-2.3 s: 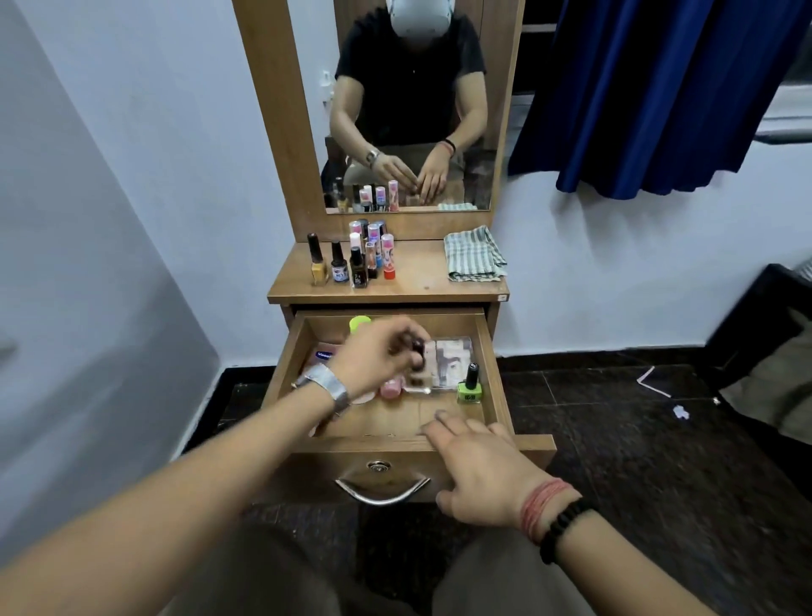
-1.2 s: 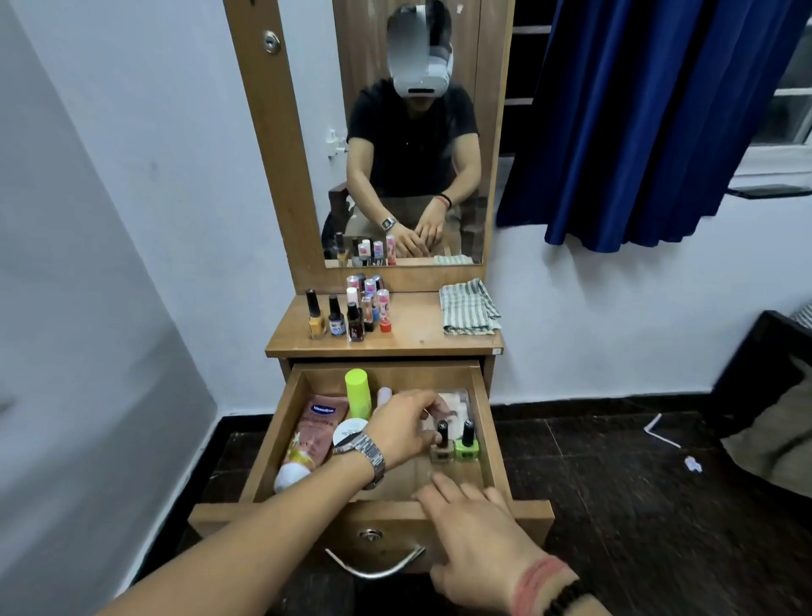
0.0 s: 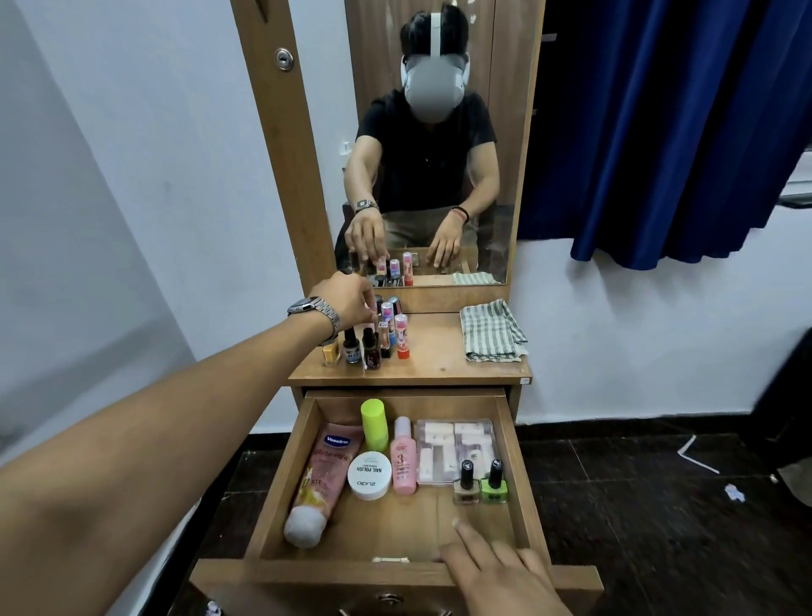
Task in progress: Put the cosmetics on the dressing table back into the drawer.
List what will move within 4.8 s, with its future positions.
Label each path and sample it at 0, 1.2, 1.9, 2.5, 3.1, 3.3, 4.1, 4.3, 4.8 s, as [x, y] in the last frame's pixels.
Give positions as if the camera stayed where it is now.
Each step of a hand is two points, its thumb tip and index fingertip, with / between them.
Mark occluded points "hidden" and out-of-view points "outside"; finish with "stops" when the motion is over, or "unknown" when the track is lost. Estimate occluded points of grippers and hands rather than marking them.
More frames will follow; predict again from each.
black nail polish with white cap: [368, 325] [423, 467] [445, 491] stops
pink lip balm with yellow base: [369, 314] [369, 314] [369, 314] [369, 314] [369, 314] [375, 306] [413, 404] [415, 473] [411, 502]
left hand: [381, 316]/[374, 309] [416, 440]/[424, 435] [440, 469]/[446, 461] [438, 389]/[442, 389] [371, 292]/[375, 290] [372, 305]/[380, 299] [406, 369]/[410, 364] [409, 445]/[418, 443] [416, 484]/[418, 477]
right hand: [414, 609]/[415, 549] outside/[432, 539] outside/[432, 543] [453, 589]/[425, 530] [442, 586]/[418, 535] [447, 581]/[420, 534] outside/[431, 539] outside/[432, 541] outside/[433, 538]

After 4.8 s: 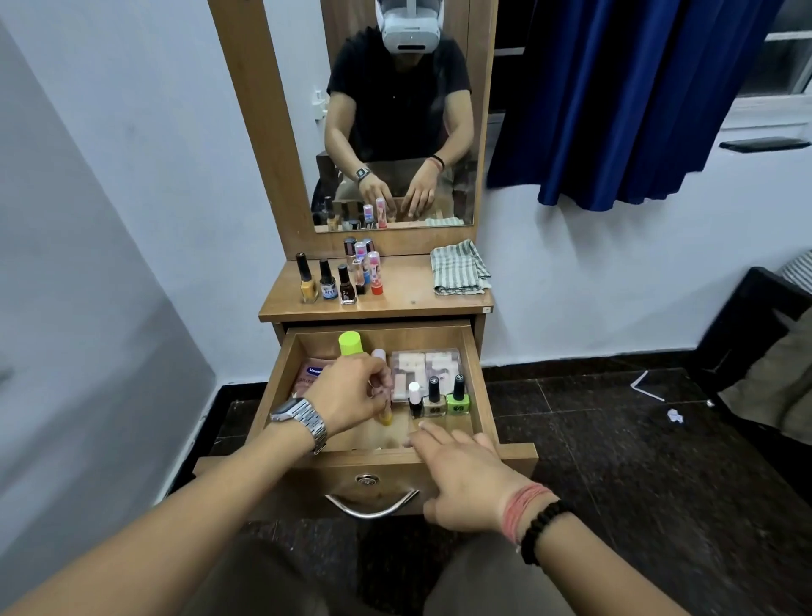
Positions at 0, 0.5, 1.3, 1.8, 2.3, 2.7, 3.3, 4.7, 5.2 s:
pink lip balm with yellow base: [383, 406] [410, 411] [397, 401] stops
pink lip balm with red base: [374, 273] [374, 273] [374, 273] [374, 273] [374, 273] [380, 272] [372, 400] [381, 404] [381, 404]
left hand: [387, 393]/[389, 387] [396, 402]/[403, 382] [394, 391]/[403, 378] [389, 365]/[399, 356] [368, 254]/[381, 235] [378, 255]/[387, 256] [368, 385]/[377, 366] [342, 262]/[349, 246] [340, 269]/[349, 263]
right hand: [416, 495]/[402, 433] [415, 421]/[412, 396] [436, 437]/[418, 425] [433, 438]/[414, 427] [429, 434]/[409, 432] [429, 434]/[407, 433] [429, 435]/[409, 440] stops

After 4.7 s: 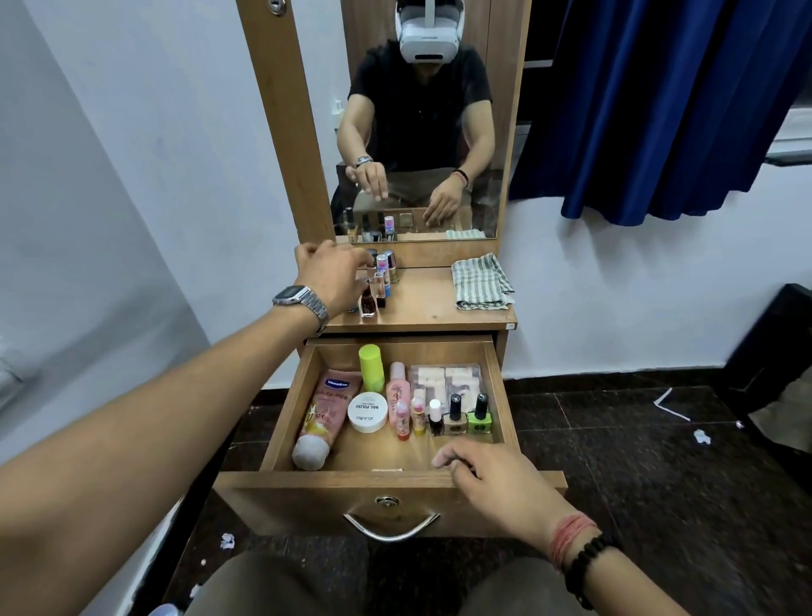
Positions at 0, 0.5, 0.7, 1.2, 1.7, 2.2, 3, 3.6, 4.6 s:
dark brown nail polish with black cap: [367, 300] [369, 301] [377, 305] [372, 424] [380, 431] stops
blue-labelled nail polish with black cap: [346, 295] [346, 295] [346, 295] [346, 295] [346, 295] [346, 295] [359, 297] [348, 428] [363, 431]
left hand: [365, 276]/[372, 259] [363, 282]/[372, 276] [372, 286]/[377, 279] [371, 405]/[380, 395] [376, 416]/[381, 407] [366, 321]/[370, 313] [359, 279]/[366, 274] [347, 408]/[356, 397] [347, 330]/[350, 315]

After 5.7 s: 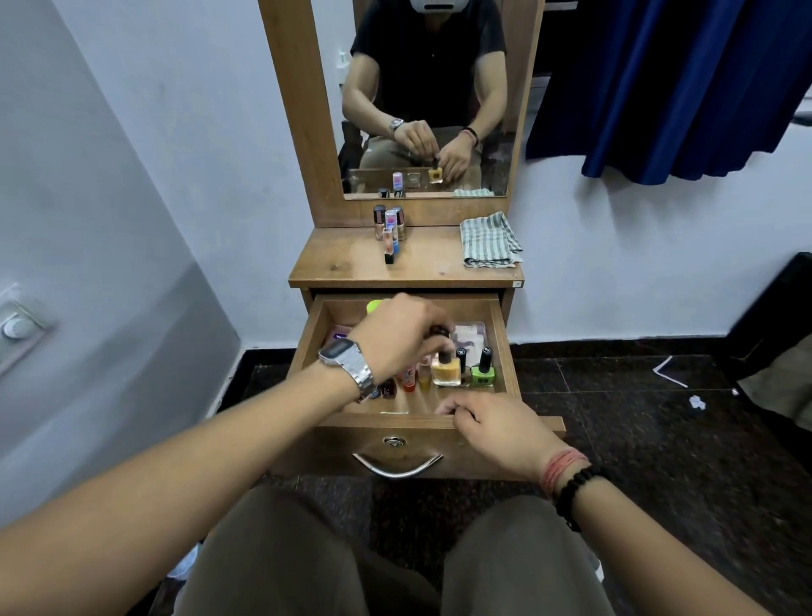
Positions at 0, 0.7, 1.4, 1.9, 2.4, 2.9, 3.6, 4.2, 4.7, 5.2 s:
yellow nail polish with black cap: [445, 363] [461, 376] stops
grey glitter nail polish with dark cap: [379, 222] [379, 222] [379, 222] [380, 219] [380, 217] [362, 215] [492, 382] stops
left hand: [454, 341]/[450, 329] [467, 367]/[461, 357] [475, 369]/[466, 348] [382, 211]/[393, 208] [381, 219]/[386, 204] [372, 221]/[372, 206] [482, 373]/[485, 369] [485, 367]/[490, 369] [403, 186]/[402, 180] [403, 221]/[390, 202]

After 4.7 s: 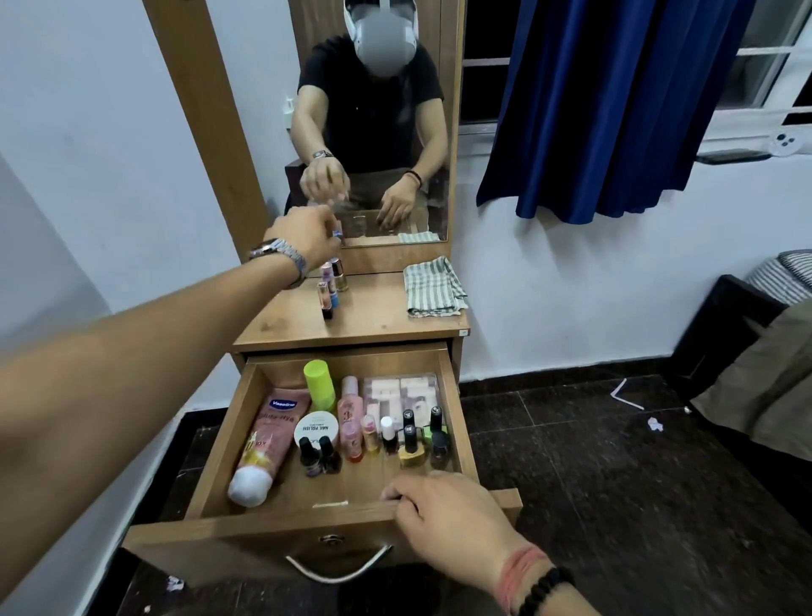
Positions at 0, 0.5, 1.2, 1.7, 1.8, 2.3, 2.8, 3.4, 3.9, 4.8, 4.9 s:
shimmery nail polish with dark blue cap: [339, 274] [339, 276] [363, 443] [383, 459] stops
lipstick with clear cap and black base: [325, 302] [325, 302] [325, 302] [325, 302] [325, 302] [325, 302] [324, 302] [358, 401] [358, 473] [364, 465] [364, 465]
left hand: [335, 239]/[334, 232] [340, 272]/[326, 252] [364, 437]/[372, 420] [371, 455]/[387, 436] [372, 456]/[390, 436] [389, 417]/[386, 408] [318, 285]/[327, 272] [353, 396]/[356, 388] [353, 460]/[350, 458] [359, 453]/[354, 449] [357, 448]/[347, 447]

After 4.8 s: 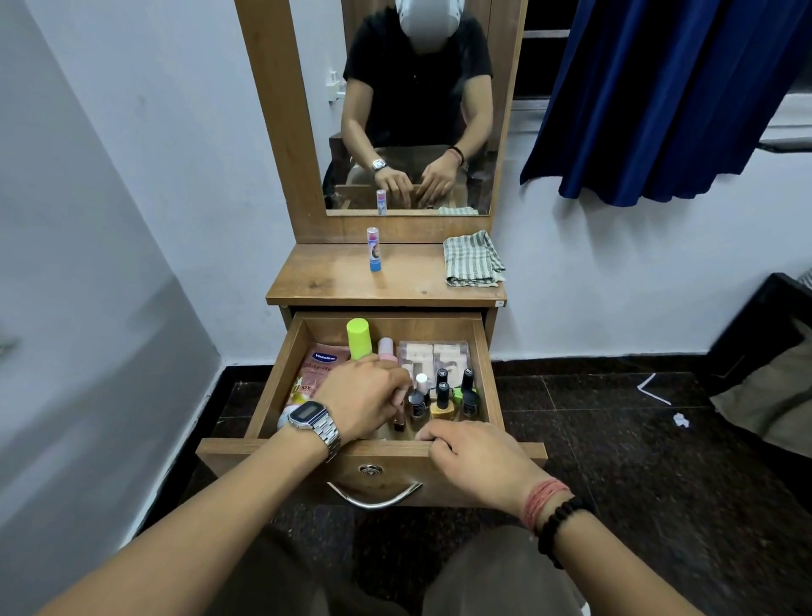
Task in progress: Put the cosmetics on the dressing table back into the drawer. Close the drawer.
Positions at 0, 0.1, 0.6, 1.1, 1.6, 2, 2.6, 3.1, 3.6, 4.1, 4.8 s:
wooden drawer with metal handle: [378, 417] [378, 417] [378, 417] [378, 417] [378, 417] [378, 417] [378, 417] [378, 417] [378, 417] [378, 398] [383, 356]
purple lip balm with blue base: [373, 249] [373, 249] [373, 249] [377, 248] [378, 276] [363, 396] [369, 423] [359, 422] stops
left hand: [398, 401]/[394, 396] [396, 396]/[389, 393] [366, 395]/[367, 391] [376, 242]/[384, 218] [380, 267]/[381, 255] [366, 385]/[376, 372] [364, 409]/[381, 408] [368, 408]/[378, 398] [318, 458]/[320, 436] [323, 434]/[318, 397] [340, 352]/[327, 285]
right hand: [431, 433]/[413, 444] [430, 432]/[413, 443] [430, 431]/[410, 442] [431, 432]/[408, 437] [429, 434]/[406, 439] [433, 434]/[409, 442] [434, 432]/[411, 441] [427, 438]/[410, 445] [432, 459]/[407, 434] [433, 426]/[410, 399] [450, 362]/[454, 293]

